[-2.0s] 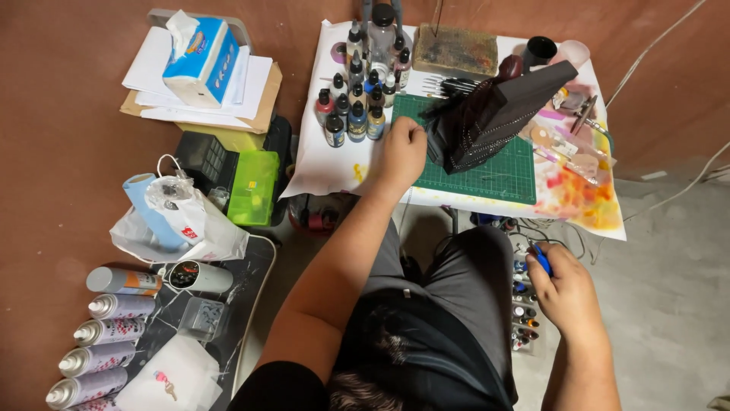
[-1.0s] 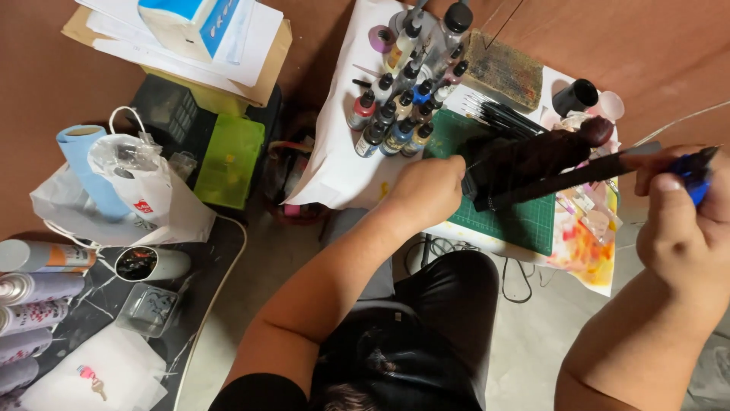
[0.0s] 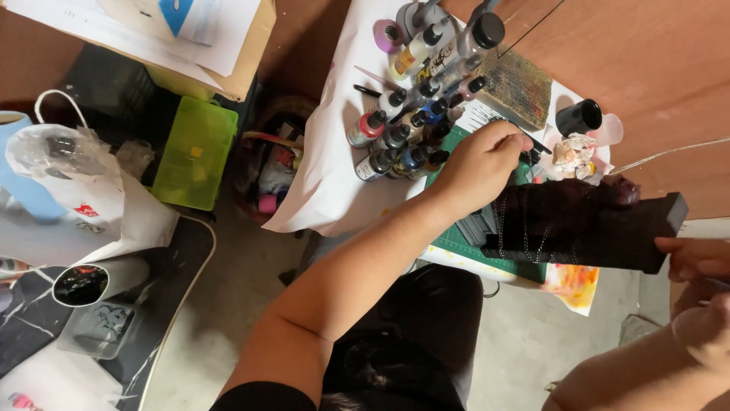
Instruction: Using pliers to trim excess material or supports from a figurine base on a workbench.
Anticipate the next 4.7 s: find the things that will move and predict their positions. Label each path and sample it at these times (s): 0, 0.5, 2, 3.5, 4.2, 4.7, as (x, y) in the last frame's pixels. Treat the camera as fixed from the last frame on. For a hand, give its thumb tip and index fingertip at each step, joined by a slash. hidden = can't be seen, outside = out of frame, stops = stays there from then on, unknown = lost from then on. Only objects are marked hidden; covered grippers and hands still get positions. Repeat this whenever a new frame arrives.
blue-handled cutting pliers: (719, 285) (721, 321) outside outside stops
dark red figurine on black wall base: (576, 224) (575, 238) (594, 229) (622, 227) (614, 234) (617, 234)
thin metal chain: (522, 220) (523, 228) (545, 236) (581, 230) (558, 232) (552, 227)
left hand: (515, 139)/(530, 148) (501, 175)/(514, 190) (541, 273)/(541, 281) (562, 196)/(564, 214) (542, 265)/(547, 266) (560, 273)/(564, 278)
right hand: outside/(688, 270) (705, 322)/(695, 300) outside/(704, 272) (721, 259)/(695, 250) (724, 260)/(696, 253) (724, 258)/(692, 243)

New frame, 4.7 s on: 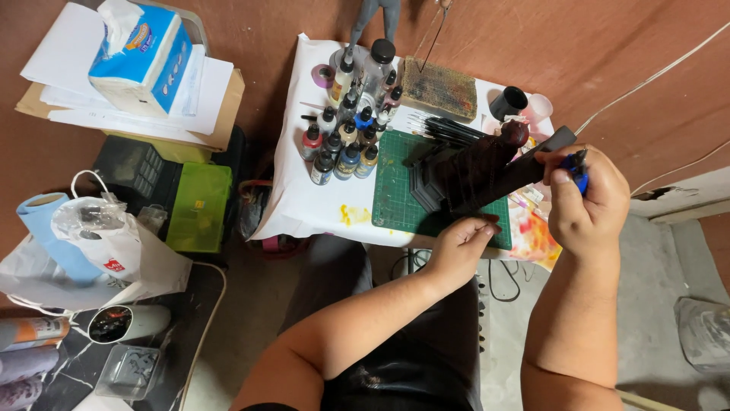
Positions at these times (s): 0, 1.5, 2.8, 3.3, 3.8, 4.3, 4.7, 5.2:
blue-handled cutting pliers: (576, 169) (522, 214) (544, 227) stops
dark red figurine on black wall base: (485, 171) (474, 158) (474, 158) (495, 180) (478, 180) (477, 173) stops
thin metal chain: (473, 192) (459, 186) (464, 187) (482, 195) (474, 181) (468, 182) (465, 193) (464, 195)
left hand: (490, 229)/(497, 233) (484, 218)/(491, 220) (489, 217)/(490, 225) (571, 155)/(590, 154) (532, 148)/(547, 134) (540, 106)/(546, 88) (445, 187)/(449, 177) (452, 184)/(450, 180)
right hand: (564, 168)/(546, 165) (516, 221)/(529, 213) (481, 201)/(480, 204) (499, 206)/(495, 208) (514, 194)/(512, 194) (513, 171)/(510, 175) (504, 162)/(507, 166) (516, 170)/(512, 172)

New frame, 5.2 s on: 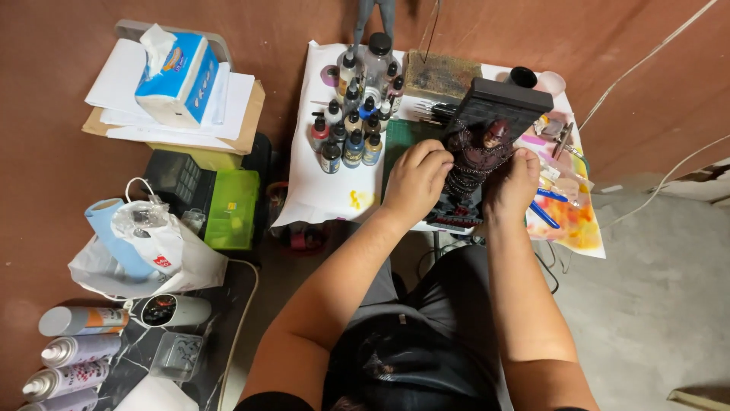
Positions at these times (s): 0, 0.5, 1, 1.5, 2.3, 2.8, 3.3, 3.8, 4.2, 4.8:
left hand: (451, 164)/(449, 160) (446, 163)/(446, 161) (447, 166)/(447, 163) (448, 166)/(448, 162) (431, 169)/(431, 142) (430, 164)/(432, 149) stops
right hand: (521, 147)/(517, 150) (553, 167)/(547, 169) (498, 185)/(503, 175) (487, 184)/(487, 185) (487, 174)/(482, 176) (483, 188)/(483, 181) (506, 184)/(486, 188) (493, 173)/(487, 188) (490, 180)/(485, 188) (493, 176)/(494, 175)

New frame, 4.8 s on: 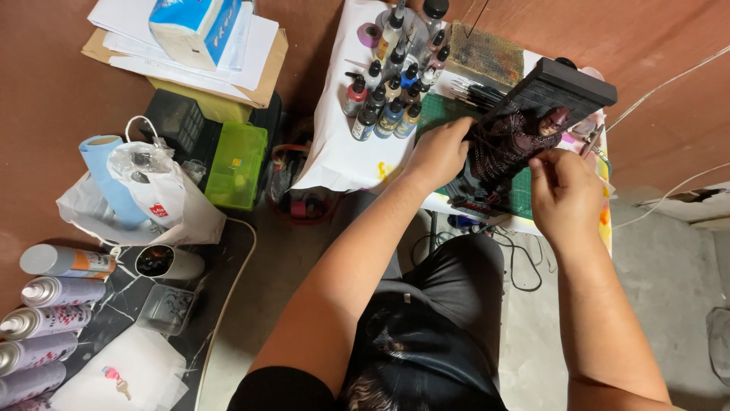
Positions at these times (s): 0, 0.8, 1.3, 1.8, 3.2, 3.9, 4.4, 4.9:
left hand: (465, 142)/(469, 125) (465, 143)/(471, 125) (493, 151)/(498, 148) (512, 156)/(504, 153) (505, 152)/(504, 149) (516, 154)/(517, 151) (505, 118)/(511, 112) (517, 101)/(515, 77)
right hand: (538, 163)/(538, 163) (532, 166)/(532, 167) (519, 165)/(521, 168) (519, 163)/(520, 169) (527, 152)/(518, 158) (523, 163)/(521, 158) (533, 155)/(533, 151) (531, 167)/(529, 170)

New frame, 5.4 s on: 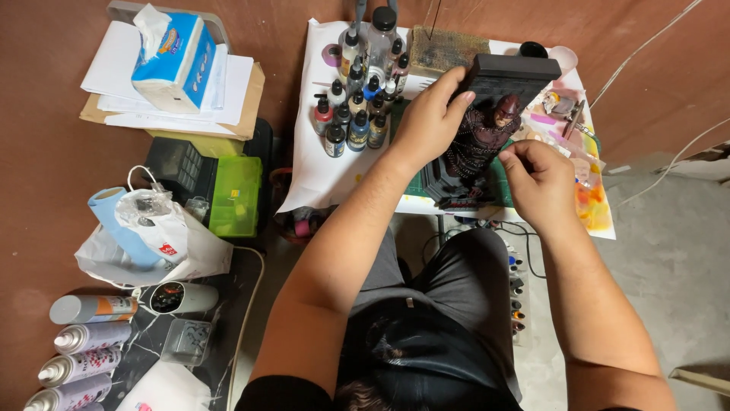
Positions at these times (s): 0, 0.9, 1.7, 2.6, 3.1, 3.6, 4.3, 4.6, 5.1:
thin metal chain: (479, 154) (452, 163) (426, 186) (426, 171) (421, 183) (435, 200) (443, 217) (444, 225) (448, 234)
left hand: (470, 95)/(466, 70) (434, 154)/(438, 148) (434, 142)/(440, 147) (430, 156)/(432, 163) (428, 152)/(430, 157) (430, 154)/(432, 162) (438, 173)/(442, 175) (446, 194)/(450, 195) (455, 226)/(456, 224)
right hand: (505, 153)/(506, 158) (474, 180)/(467, 181) (413, 235)/(403, 229) (416, 182)/(416, 167) (423, 198)/(410, 198) (437, 242)/(429, 241) (446, 254)/(435, 255) (444, 254)/(433, 258) (453, 248)/(437, 240)

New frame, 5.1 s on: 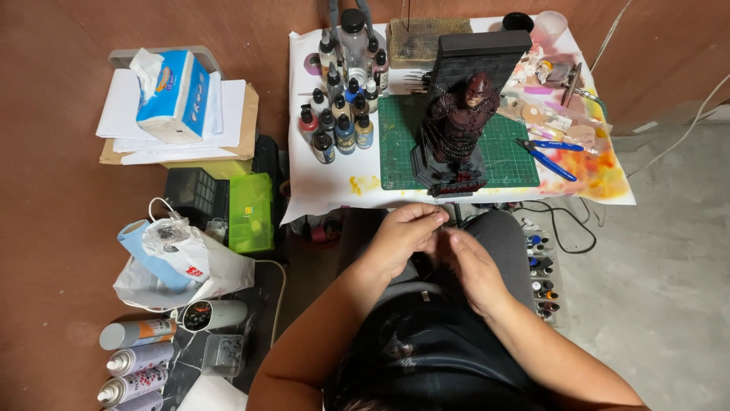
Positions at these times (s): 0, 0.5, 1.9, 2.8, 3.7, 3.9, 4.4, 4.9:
thin metal chain: (445, 224) (441, 199) (462, 153) (468, 140) (475, 138) (472, 134) (477, 130) (470, 137)
left hand: (448, 215)/(450, 213) (450, 225)/(452, 227) (428, 157)/(430, 146) (527, 50)/(515, 28) (518, 44)/(511, 40) (517, 43)/(512, 38) (515, 46)/(511, 45) (511, 47)/(508, 45)
right hand: (452, 237)/(437, 231) (438, 206)/(434, 203) (512, 145)/(501, 153) (510, 137)/(505, 128) (505, 138)/(501, 138) (494, 140)/(491, 144) (513, 126)/(512, 133) (503, 145)/(507, 153)

